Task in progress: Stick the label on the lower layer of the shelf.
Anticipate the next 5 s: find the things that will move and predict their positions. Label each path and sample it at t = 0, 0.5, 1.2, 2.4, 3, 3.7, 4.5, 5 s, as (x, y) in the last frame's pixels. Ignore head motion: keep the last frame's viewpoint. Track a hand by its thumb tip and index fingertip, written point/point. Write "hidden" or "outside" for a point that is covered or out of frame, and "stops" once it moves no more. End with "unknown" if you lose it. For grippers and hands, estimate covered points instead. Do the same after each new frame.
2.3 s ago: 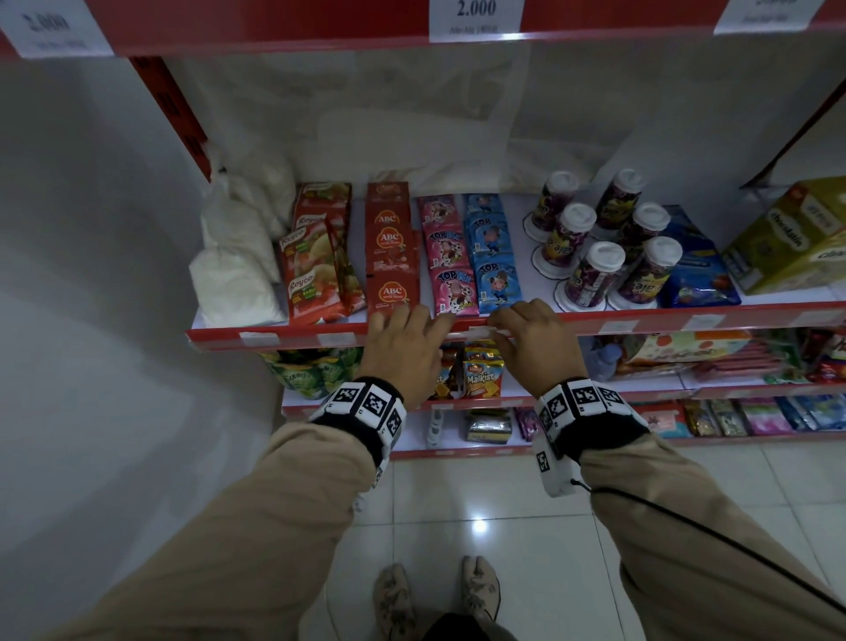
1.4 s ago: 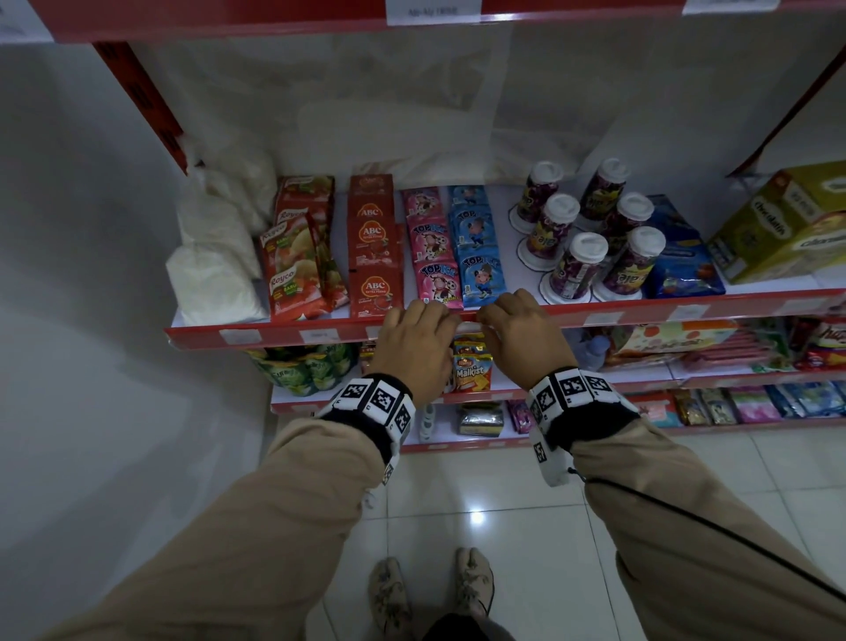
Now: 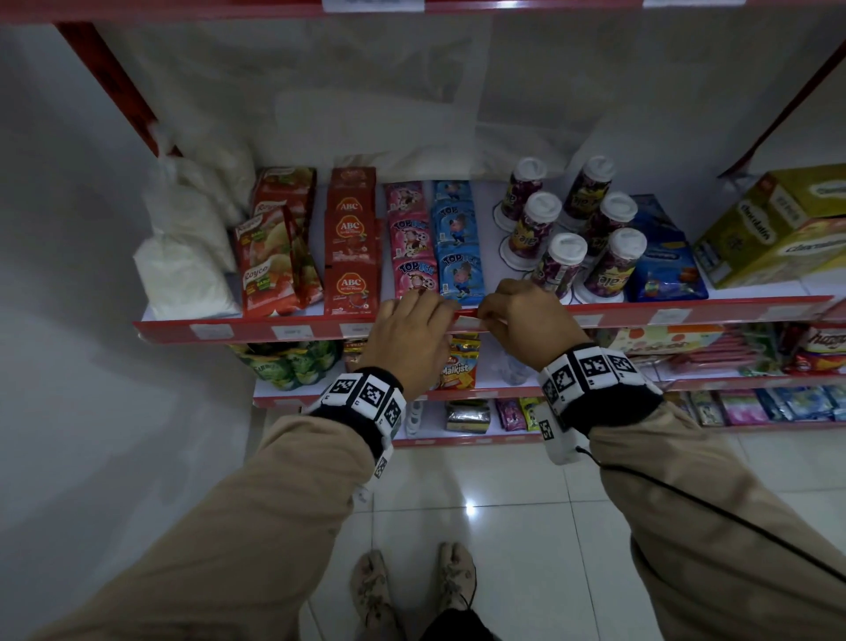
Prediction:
small white price label: (467, 316) (469, 324) (475, 324) (473, 324) (464, 325) (426, 327) (428, 327) (467, 325)
left hand: (444, 339)/(449, 311) (446, 324)/(448, 316) (442, 326)/(452, 316) (433, 332)/(451, 315) (417, 335)/(444, 306) (385, 359)/(403, 318) (386, 355)/(401, 318) (321, 359)/(335, 319)
right hand: (488, 319)/(483, 318) (490, 324)/(489, 320) (502, 326)/(498, 323) (501, 321)/(491, 316) (494, 340)/(477, 320) (455, 351)/(439, 324) (453, 345)/(443, 322) (392, 352)/(381, 326)

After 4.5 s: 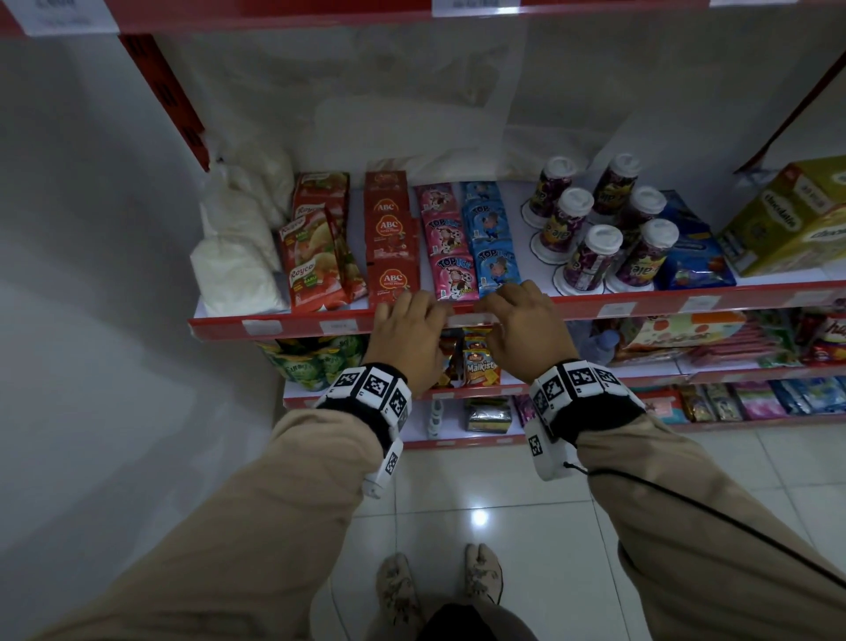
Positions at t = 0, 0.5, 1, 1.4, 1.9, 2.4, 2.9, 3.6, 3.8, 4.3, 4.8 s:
small white price label: (469, 319) (510, 315) stops
small white price label: (401, 323) (401, 323) (401, 323) (392, 324) (394, 304) (393, 296) (378, 321) (377, 327) (369, 326) hidden hidden
left hand: (432, 345)/(445, 310) (370, 350)/(382, 312) (369, 355)/(383, 317) (371, 336)/(376, 308) (380, 312)/(374, 308) (377, 327)/(375, 311) (375, 337)/(376, 312) (370, 343)/(378, 315) (363, 345)/(371, 309) (322, 372)/(325, 327) (302, 368)/(310, 319)
right hand: (496, 334)/(485, 313) (438, 342)/(426, 318) (418, 344)/(410, 324) (421, 321)/(413, 313) (393, 318)/(401, 296) (421, 290)/(413, 285) (411, 324)/(407, 311) (425, 329)/(417, 317) (420, 333)/(412, 313) (385, 351)/(372, 317) (358, 346)/(346, 320)

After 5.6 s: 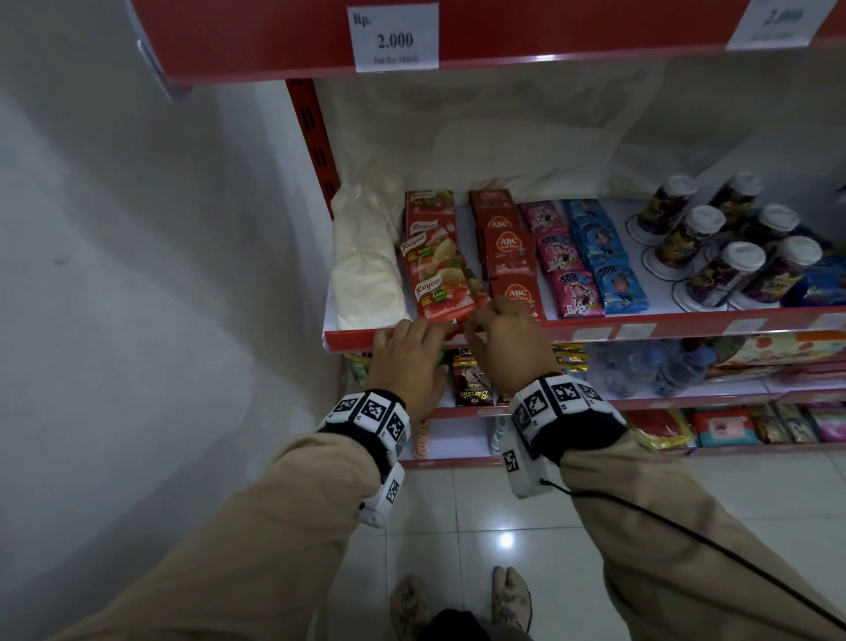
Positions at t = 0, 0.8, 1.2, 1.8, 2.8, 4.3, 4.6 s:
small white price label: (395, 341) (395, 341) (395, 341) (395, 341) (395, 341) (381, 326) (381, 338)
left hand: (444, 365)/(446, 328) (435, 343)/(435, 335) (430, 354)/(433, 324) (435, 359)/(439, 333) (371, 372)/(380, 340) (367, 336)/(365, 338) (370, 342)/(368, 343)
right hand: (475, 331)/(471, 327) (472, 321)/(465, 316) (475, 331)/(470, 327) (477, 340)/(474, 335) (429, 356)/(418, 341) (388, 335)/(395, 325) (385, 325)/(378, 321)

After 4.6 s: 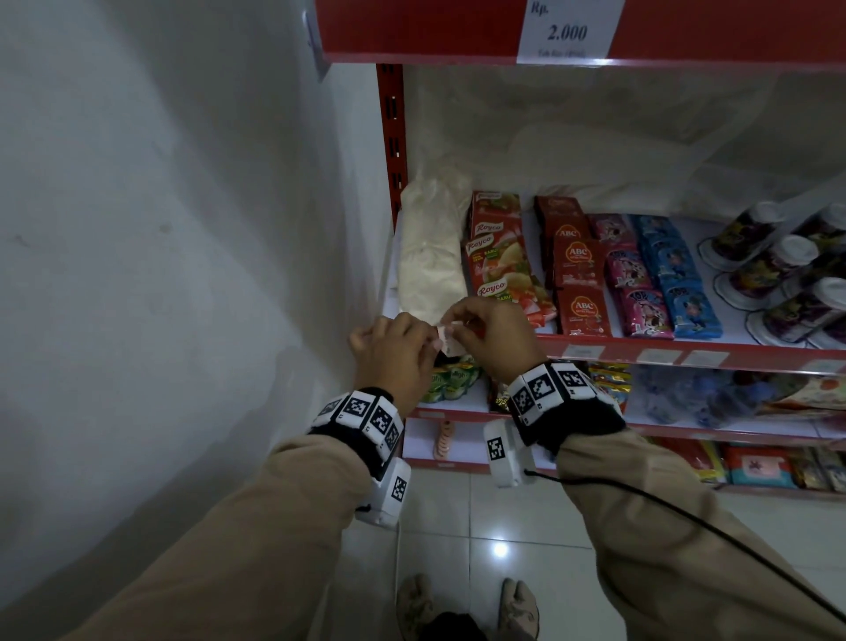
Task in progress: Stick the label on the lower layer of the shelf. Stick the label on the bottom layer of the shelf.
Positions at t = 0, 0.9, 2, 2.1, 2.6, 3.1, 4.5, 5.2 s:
small white price label: (446, 337) (448, 321) (436, 348) (437, 348) (437, 345) (437, 341) (426, 293) hidden
left hand: (434, 339)/(430, 341) (428, 341)/(424, 335) (424, 342)/(415, 340) (422, 343)/(413, 338) (419, 343)/(410, 342) (403, 343)/(404, 336) (419, 427)/(407, 403) (418, 424)/(402, 404)
right hand: (452, 324)/(445, 320) (472, 317)/(461, 314) (456, 346)/(457, 343) (455, 346)/(457, 344) (456, 346)/(457, 339) (465, 344)/(469, 334) (459, 432)/(453, 418) (439, 422)/(438, 409)

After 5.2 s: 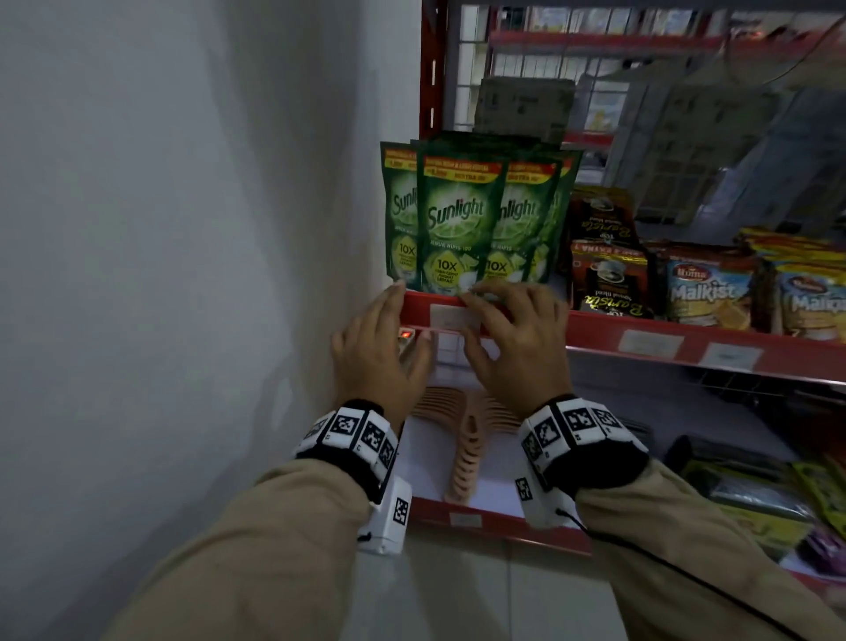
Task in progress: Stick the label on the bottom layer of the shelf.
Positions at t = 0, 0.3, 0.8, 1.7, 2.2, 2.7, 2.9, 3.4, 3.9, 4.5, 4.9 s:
small white price label: (452, 317) (452, 317) (452, 317) (449, 323) (471, 279) (466, 269) (472, 282) (464, 286) (480, 277) (460, 308) (462, 320)
left hand: (427, 336)/(400, 286) (418, 327)/(402, 290) (421, 337)/(403, 290) (426, 335)/(431, 311) (440, 297)/(433, 282) (450, 290)/(445, 304) (452, 296)/(450, 303) (459, 296)/(450, 296) (442, 302)/(441, 290) (443, 307)/(437, 301) (441, 307)/(433, 310)
right hand: (471, 325)/(471, 295) (472, 329)/(470, 322) (471, 328)/(463, 303) (462, 321)/(460, 301) (474, 280)/(476, 278) (461, 277)/(474, 284) (470, 283)/(477, 274) (480, 285)/(479, 272) (494, 281)/(490, 275) (475, 310)/(475, 300) (477, 316)/(472, 307)

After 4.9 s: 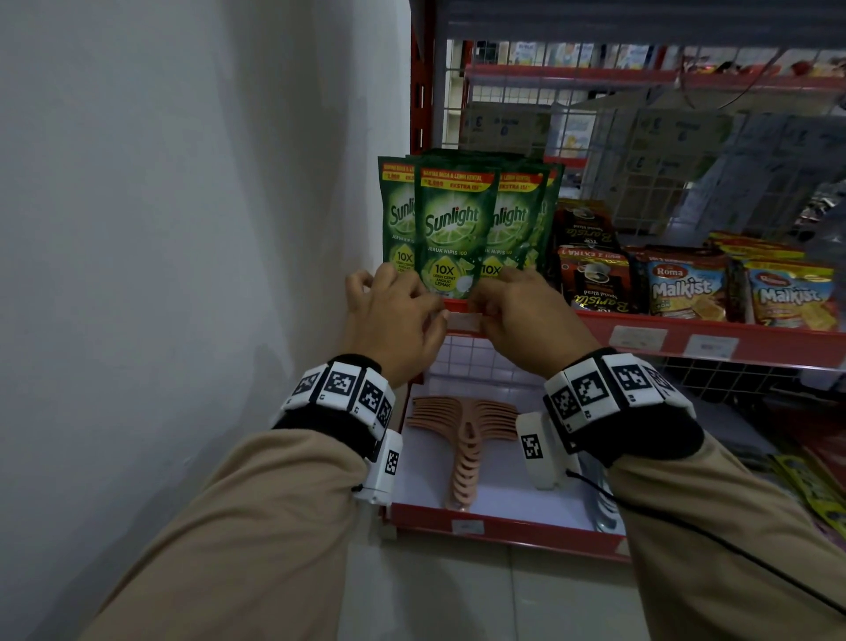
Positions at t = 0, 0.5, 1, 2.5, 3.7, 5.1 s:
small white price label: (637, 338) (637, 338) (637, 338) (637, 338) (653, 315) (628, 333)
left hand: (442, 308)/(433, 312) (436, 312)/(430, 310) (432, 312)/(422, 309) (602, 337)/(602, 317) (627, 319)/(611, 314) (603, 326)/(590, 323)
right hand: (475, 316)/(470, 308) (475, 319)/(470, 314) (475, 321)/(472, 312) (645, 341)/(652, 325) (653, 313)/(657, 294) (640, 328)/(639, 325)

